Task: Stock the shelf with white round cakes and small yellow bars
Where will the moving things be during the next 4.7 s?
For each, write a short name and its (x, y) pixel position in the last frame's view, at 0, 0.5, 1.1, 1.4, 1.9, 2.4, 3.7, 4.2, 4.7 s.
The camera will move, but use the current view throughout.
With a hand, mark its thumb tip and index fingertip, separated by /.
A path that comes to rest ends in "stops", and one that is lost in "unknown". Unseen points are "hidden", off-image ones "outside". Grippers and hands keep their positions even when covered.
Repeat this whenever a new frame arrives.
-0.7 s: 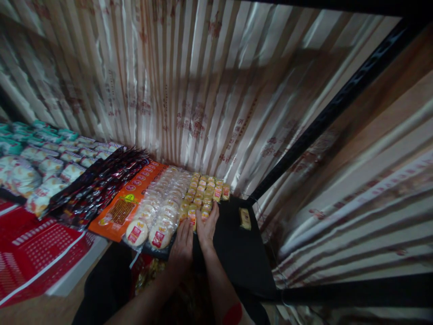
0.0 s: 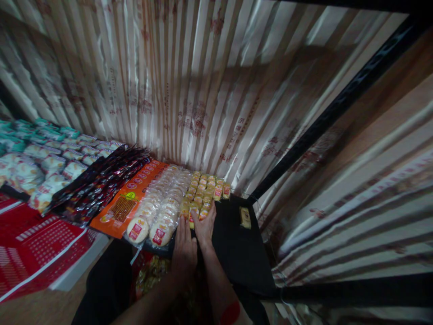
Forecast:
left hand: (191, 239)/(187, 222) (193, 234)/(188, 218) (194, 232)/(189, 215) (195, 235)/(192, 218) (194, 238)/(198, 220) stops

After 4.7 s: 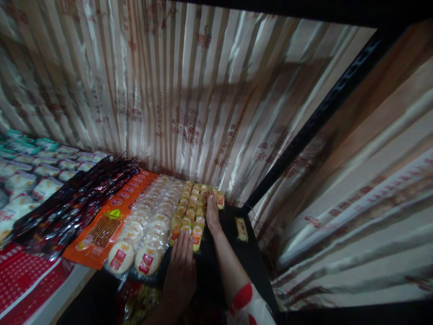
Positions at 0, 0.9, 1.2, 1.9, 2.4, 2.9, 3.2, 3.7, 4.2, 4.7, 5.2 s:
left hand: (189, 259)/(193, 238) (187, 261)/(193, 239) (184, 259)/(190, 240) (185, 246)/(186, 235) (186, 242)/(187, 234) (187, 241)/(188, 234) (187, 240)/(190, 233) (189, 243)/(190, 231) (188, 245)/(182, 229) stops
right hand: (209, 196)/(208, 189) (205, 198)/(202, 194) (210, 229)/(207, 223) (199, 241)/(201, 232) (199, 241)/(201, 232) (199, 241)/(202, 232) (199, 241)/(201, 232) (198, 240)/(208, 226) (197, 230)/(204, 219) stops

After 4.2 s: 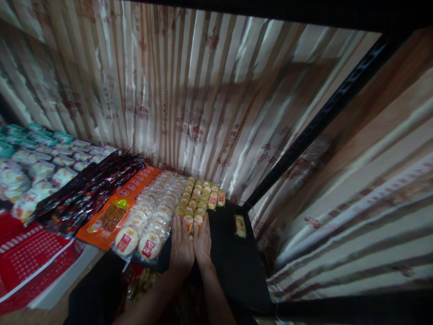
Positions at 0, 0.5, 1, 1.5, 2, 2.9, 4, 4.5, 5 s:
left hand: (188, 236)/(183, 221) (189, 234)/(185, 218) (190, 235)/(185, 218) (190, 235)/(186, 218) (186, 244)/(189, 232) (187, 242)/(183, 224) (187, 244)/(189, 228) (186, 245)/(189, 228) (186, 257)/(193, 243)
right hand: (197, 223)/(205, 214) (197, 221)/(203, 213) (198, 220)/(204, 211) (197, 220)/(205, 211) (198, 227)/(203, 217) (199, 225)/(202, 216) (198, 225)/(202, 216) (199, 225)/(205, 216) (200, 233)/(207, 223)

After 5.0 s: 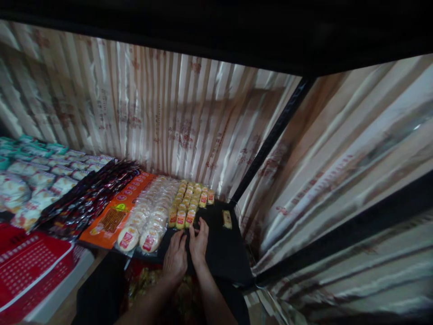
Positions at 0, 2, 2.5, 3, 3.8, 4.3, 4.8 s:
small yellow wrapped bar: hidden hidden hidden (159, 289) (176, 279) (200, 251) (207, 229)
left hand: (182, 248)/(187, 236) (145, 298)/(153, 286) (146, 296)/(154, 284) unknown
right hand: (193, 226)/(198, 217) (151, 298)/(149, 284) (153, 299)/(147, 284) (161, 297)/(158, 279) (178, 279)/(174, 270) (202, 249)/(199, 242) (209, 233)/(208, 229)

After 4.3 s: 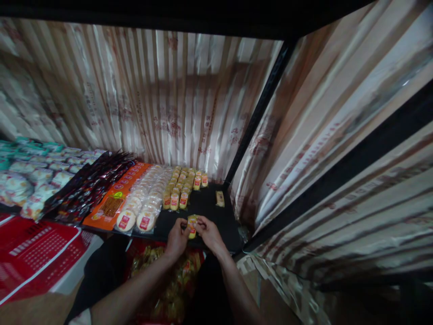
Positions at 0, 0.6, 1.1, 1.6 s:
small yellow wrapped bar: (192, 226) (200, 207) (200, 195) (197, 187)
left hand: (189, 226)/(187, 225) (196, 210)/(198, 208) (198, 204)/(200, 200) (201, 197)/(198, 194)
right hand: (193, 224)/(191, 218) (201, 211)/(201, 208) (202, 197)/(202, 196) (200, 188)/(198, 189)

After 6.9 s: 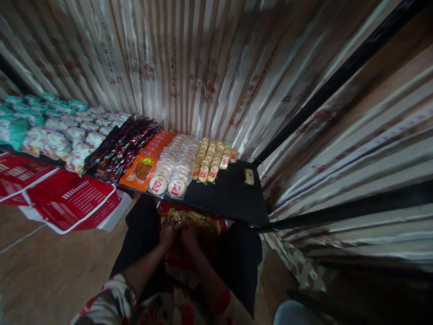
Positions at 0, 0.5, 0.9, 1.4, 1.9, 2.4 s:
small yellow wrapped bar: hidden (183, 223) (193, 220) (204, 215) (222, 200) (234, 188)
left hand: (175, 228)/(176, 222) (182, 227)/(182, 221) (189, 224)/(191, 219) (204, 216)/(206, 214) (222, 204)/(222, 202) (230, 190)/(231, 190)
right hand: (184, 225)/(179, 220) (189, 224)/(184, 215) (200, 220)/(196, 211) (212, 216)/(209, 209) (227, 210)/(224, 203) (234, 196)/(234, 190)

